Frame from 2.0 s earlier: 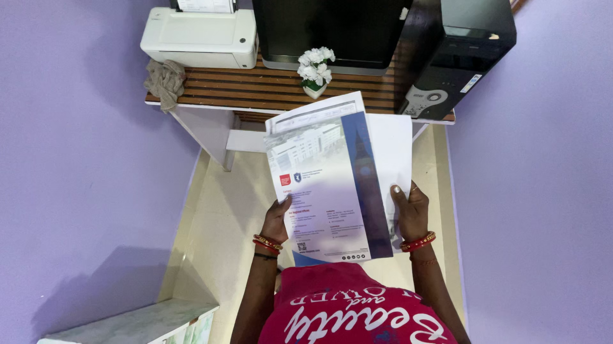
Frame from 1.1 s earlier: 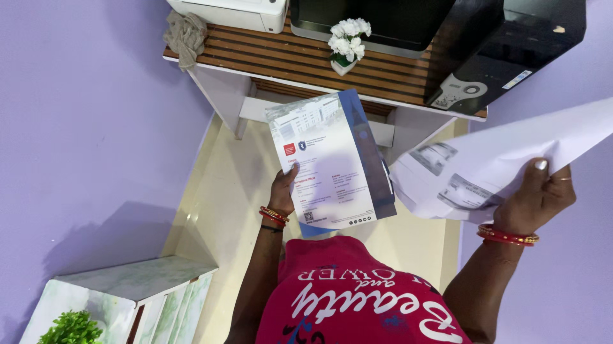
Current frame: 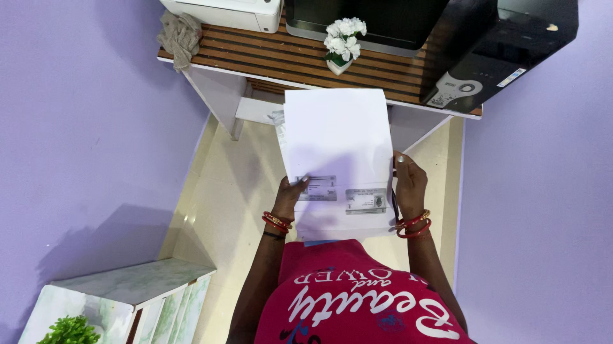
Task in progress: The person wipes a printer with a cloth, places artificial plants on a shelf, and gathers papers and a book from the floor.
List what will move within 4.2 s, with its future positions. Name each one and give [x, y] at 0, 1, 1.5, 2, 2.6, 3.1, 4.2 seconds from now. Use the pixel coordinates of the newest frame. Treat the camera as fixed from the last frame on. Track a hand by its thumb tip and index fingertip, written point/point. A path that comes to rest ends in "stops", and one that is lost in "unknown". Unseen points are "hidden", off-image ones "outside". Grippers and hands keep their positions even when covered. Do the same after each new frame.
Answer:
MBA Global brochure: [282, 129] [395, 197] [412, 149] [495, 135] [344, 177] [347, 180] [365, 154]
white sheet with ID card photocopies: [339, 162] [333, 161] [340, 155] [290, 154] [279, 124] [290, 131] [314, 176]
left hand: [308, 180]/[310, 176] [297, 177]/[300, 176] [302, 175]/[309, 174] [272, 168]/[273, 164] [300, 176]/[304, 174] [307, 179]/[311, 176] [308, 172]/[313, 168]
right hand: [395, 159]/[388, 154] [386, 184]/[383, 180] [417, 181]/[418, 162] [509, 171]/[525, 150] [399, 170]/[398, 170] [412, 157]/[421, 133] [371, 186]/[377, 172]

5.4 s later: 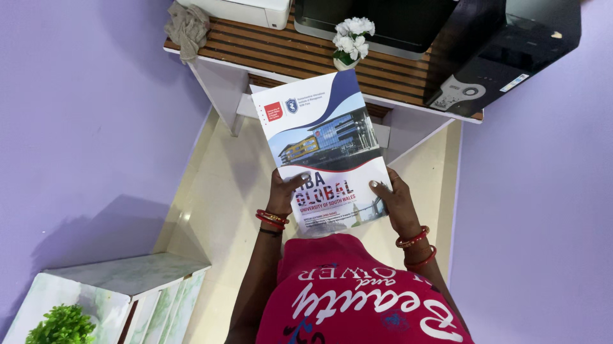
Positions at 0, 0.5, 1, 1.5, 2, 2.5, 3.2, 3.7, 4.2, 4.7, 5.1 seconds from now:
MBA Global brochure: [324, 153] [302, 177] [195, 140] [167, 117] [111, 100] [79, 109] [40, 112] [100, 98] [189, 76] [184, 74] [41, 48]
white sheet with ID card photocopies: [259, 90] [263, 84] [267, 77] [196, 99] [193, 105] [196, 106] [215, 81] hidden hidden hidden hidden
left hand: [306, 176]/[303, 166] [315, 192]/[316, 185] [268, 172]/[269, 165] [214, 174]/[212, 167] [213, 172]/[213, 167] [216, 176]/[216, 170] [229, 202]/[215, 186] [203, 197]/[201, 183] [169, 194]/[171, 175] [180, 189]/[176, 169] [197, 187]/[198, 169]
right hand: [372, 182]/[372, 168] [388, 165]/[390, 154] [330, 177]/[329, 162] [278, 181]/[276, 159] [267, 159]/[265, 144] [265, 160]/[260, 145] [268, 150]/[268, 133] [283, 132]/[288, 116] [265, 45]/[275, 37] [263, 53]/[276, 30] [247, 129]/[256, 102]

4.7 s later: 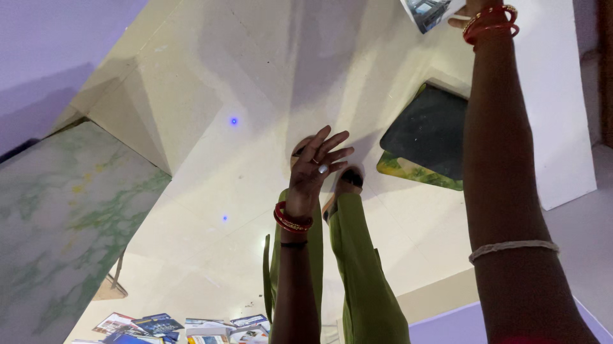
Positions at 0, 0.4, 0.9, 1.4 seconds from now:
MBA Global brochure: [429, 12] outside stops
left hand: [327, 165]/[326, 127] [332, 160]/[335, 128] [333, 179]/[340, 158] [352, 104]/[367, 68]
right hand: outside [394, 95]/[427, 67] [342, 185]/[350, 150] [354, 112]/[380, 75]

